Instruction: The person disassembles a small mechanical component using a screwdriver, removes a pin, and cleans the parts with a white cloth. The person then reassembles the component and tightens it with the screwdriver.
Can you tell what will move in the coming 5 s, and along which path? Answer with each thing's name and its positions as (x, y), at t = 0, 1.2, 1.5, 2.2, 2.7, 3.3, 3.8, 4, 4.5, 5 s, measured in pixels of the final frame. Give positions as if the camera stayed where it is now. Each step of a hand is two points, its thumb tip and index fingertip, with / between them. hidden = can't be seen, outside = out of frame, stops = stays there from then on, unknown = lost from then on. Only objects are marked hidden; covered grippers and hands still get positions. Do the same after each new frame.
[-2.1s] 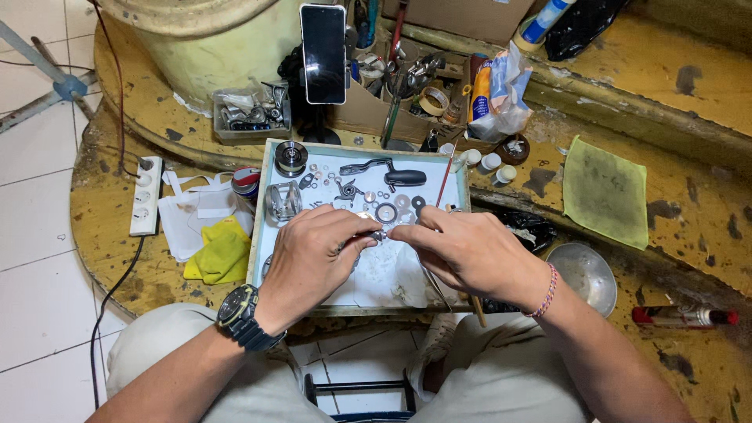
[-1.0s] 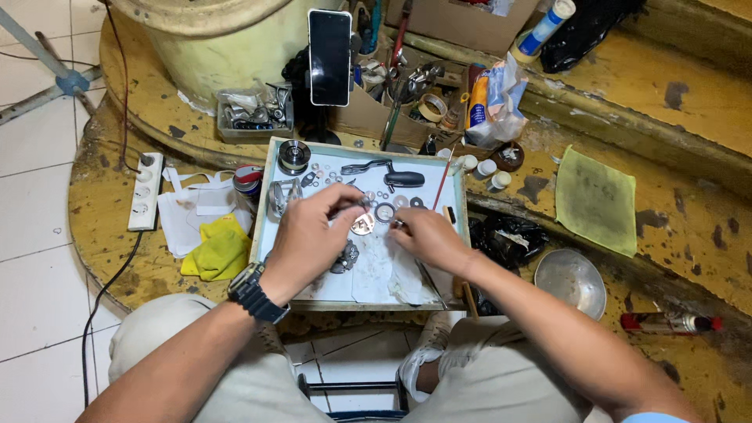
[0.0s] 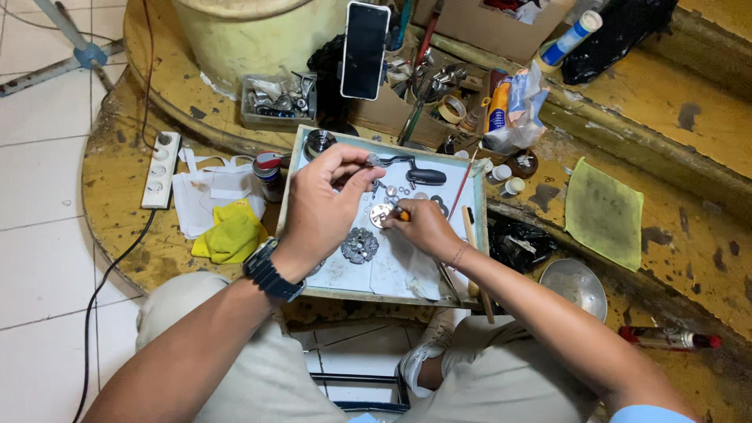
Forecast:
small metal gear component: (372, 161) (407, 183) (425, 206) (438, 224) (436, 227) (436, 228) (435, 231) (435, 231) (432, 223) (429, 225)
orange-handled screwdriver: (401, 214) (472, 219) (457, 250) (479, 251) (479, 251) (479, 251) (479, 251) (479, 251) (479, 251) hidden
left hand: (374, 167)/(378, 161) (404, 189)/(407, 177) (428, 207)/(432, 194) (432, 222)/(441, 216) (432, 222)/(439, 221) (428, 223)/(442, 224) (421, 223)/(440, 227) (421, 224)/(439, 230) (422, 219)/(434, 219) (417, 221)/(425, 227)
right hand: (388, 226)/(391, 222) (462, 239)/(459, 220) (455, 258)/(457, 247) (439, 238)/(445, 208) (433, 239)/(436, 221) (435, 240)/(438, 222) (436, 242)/(439, 223) (436, 239)/(439, 221) (441, 233)/(437, 219) (435, 229)/(436, 227)

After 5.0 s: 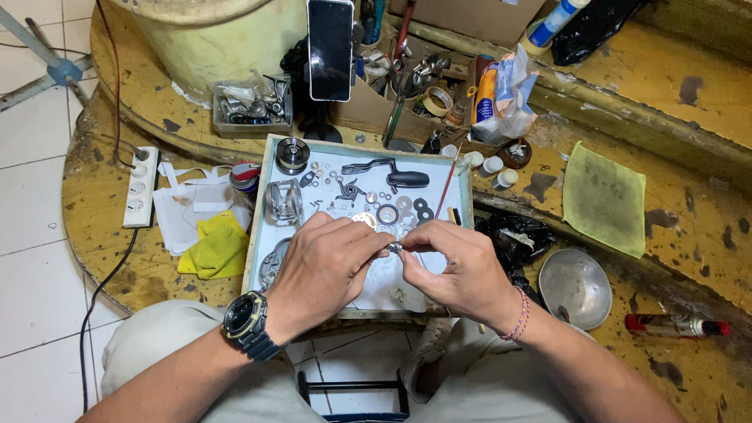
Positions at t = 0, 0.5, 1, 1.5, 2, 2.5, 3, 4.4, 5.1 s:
metal tweezers: (434, 311) (434, 311) (434, 311) (434, 311) (434, 311) (434, 311) (434, 311) hidden (447, 252)
left hand: (378, 245)/(388, 250) (378, 250)/(387, 255) (376, 249)/(381, 258) (373, 245)/(377, 258) (370, 247)/(370, 265) (370, 244)/(371, 260) (388, 256)/(387, 258) (382, 245)/(391, 231) (379, 249)/(391, 230)
right hand: (401, 251)/(402, 248) (400, 252)/(406, 253) (401, 249)/(405, 250) (402, 249)/(405, 249) (402, 251)/(403, 250) (402, 252)/(395, 250) (398, 254)/(399, 252) (429, 279)/(434, 274) (459, 254)/(439, 248)

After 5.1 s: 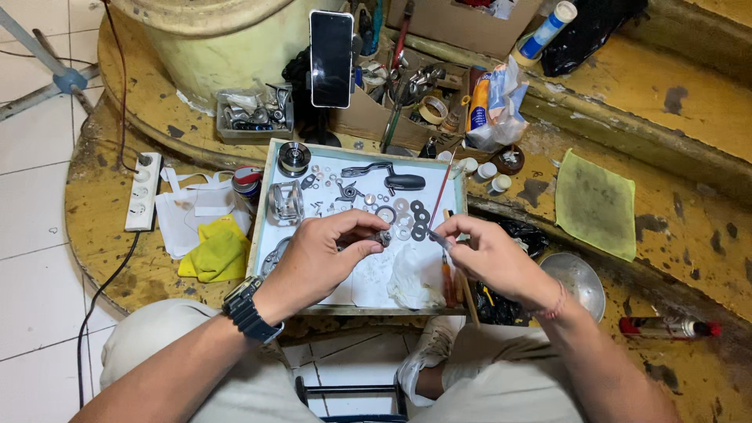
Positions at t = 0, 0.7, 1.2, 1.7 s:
metal tweezers: (441, 241) (421, 252) stops
left hand: (377, 242)/(388, 224) (382, 241)/(397, 223) (391, 245)/(409, 226) (395, 245)/(407, 236)
right hand: (452, 250)/(434, 244) (421, 260)/(415, 254) (414, 254)/(408, 248) (408, 254)/(399, 250)

